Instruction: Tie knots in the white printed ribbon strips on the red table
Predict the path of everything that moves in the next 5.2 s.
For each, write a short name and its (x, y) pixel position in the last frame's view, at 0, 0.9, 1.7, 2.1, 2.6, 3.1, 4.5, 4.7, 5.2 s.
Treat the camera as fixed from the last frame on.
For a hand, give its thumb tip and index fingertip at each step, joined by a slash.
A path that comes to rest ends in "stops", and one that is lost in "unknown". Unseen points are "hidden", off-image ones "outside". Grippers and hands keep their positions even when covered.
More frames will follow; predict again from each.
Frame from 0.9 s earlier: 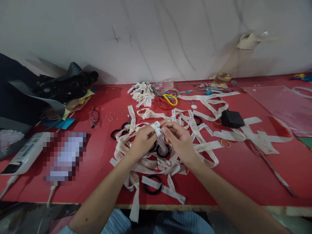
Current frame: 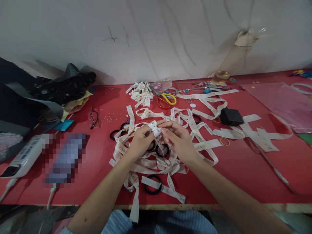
white printed ribbon bow: (156, 130) (156, 130) (157, 127) (160, 128) (164, 126) (163, 129) (153, 124) (157, 125) (160, 129)
left hand: (161, 130)/(164, 122) (160, 129)/(165, 122) (158, 127)/(160, 132) (159, 130)/(158, 136) (159, 129)/(159, 127) (161, 132)/(161, 127) (152, 123)/(151, 121) (155, 125)/(154, 123) (161, 132)/(158, 124)
right hand: (161, 128)/(159, 128) (162, 130)/(162, 132) (163, 126)/(162, 125) (164, 125)/(162, 129) (169, 123)/(168, 127) (166, 123)/(165, 126) (157, 135)/(151, 125) (158, 129)/(156, 128) (163, 128)/(162, 130)

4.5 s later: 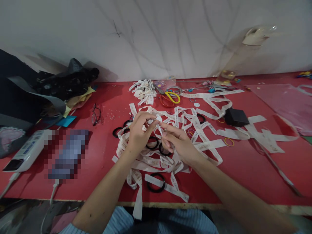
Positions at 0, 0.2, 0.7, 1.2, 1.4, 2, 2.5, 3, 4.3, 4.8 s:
white printed ribbon bow: (158, 122) (162, 123) (165, 127) (169, 132) (165, 132) (161, 135) (163, 137) stops
left hand: (157, 121)/(156, 119) (160, 123)/(159, 120) (167, 130)/(164, 122) (168, 137)/(168, 132) (159, 136)/(160, 132) (160, 141)/(159, 136) (162, 145)/(162, 143) (164, 147)/(164, 145) (161, 141)/(159, 139) (163, 143)/(161, 139)
right hand: (162, 133)/(156, 123) (164, 127)/(161, 126) (169, 127)/(167, 128) (174, 129)/(171, 135) (170, 131)/(168, 138) (165, 131)/(165, 133) (164, 135)/(163, 136) (165, 136)/(161, 137) (163, 137)/(160, 136) (164, 136)/(167, 143)

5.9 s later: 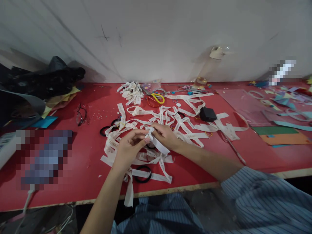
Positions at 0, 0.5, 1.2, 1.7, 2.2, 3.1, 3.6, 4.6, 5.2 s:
white printed ribbon bow: (150, 133) (151, 133) (147, 131) (145, 129) (147, 132) (146, 130) (146, 130) (146, 133) (146, 134)
left hand: (150, 139)/(148, 133) (147, 136)/(147, 130) (146, 135)/(143, 130) (143, 133)/(142, 129) (145, 134)/(144, 131) (141, 133)/(141, 130) (143, 135)/(143, 129) (144, 134)/(141, 130) (147, 136)/(144, 131)
right hand: (150, 129)/(151, 134) (151, 128)/(151, 133) (152, 131)/(151, 131) (150, 133)/(149, 132) (149, 135)/(149, 136) stops

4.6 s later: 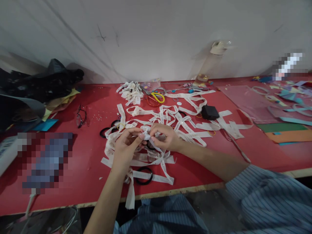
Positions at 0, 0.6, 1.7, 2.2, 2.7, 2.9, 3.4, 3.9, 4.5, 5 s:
left hand: (144, 134)/(140, 131) (147, 136)/(144, 132) (148, 140)/(144, 141) (150, 140)/(146, 138) (148, 138)/(145, 135) (146, 137)/(144, 136) (147, 137)/(144, 135) (143, 136)/(144, 134) stops
right hand: (152, 138)/(152, 139) (151, 136)/(151, 135) (149, 135)/(148, 134) (150, 131)/(151, 133) (150, 134)/(147, 134) (149, 136)/(146, 134) (148, 137)/(146, 136) (148, 139)/(145, 138) (147, 136)/(145, 132) (146, 136)/(148, 135)

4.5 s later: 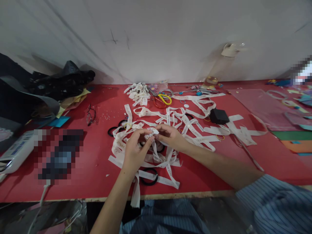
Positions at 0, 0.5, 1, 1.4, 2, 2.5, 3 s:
white printed ribbon bow: (153, 133) (153, 133) (152, 133) (154, 130) (144, 97) (144, 101) (144, 101)
left hand: (152, 137)/(150, 133) (151, 137)/(150, 133) (149, 136)/(151, 135) (149, 137)/(148, 130) (152, 140)/(155, 134) (148, 139)/(153, 134) (149, 142)/(156, 138)
right hand: (154, 137)/(152, 133) (153, 137)/(154, 136) (155, 139)/(157, 140) (158, 128)/(159, 130) (146, 96)/(144, 98) (155, 147)/(151, 137) (154, 168)/(145, 147)

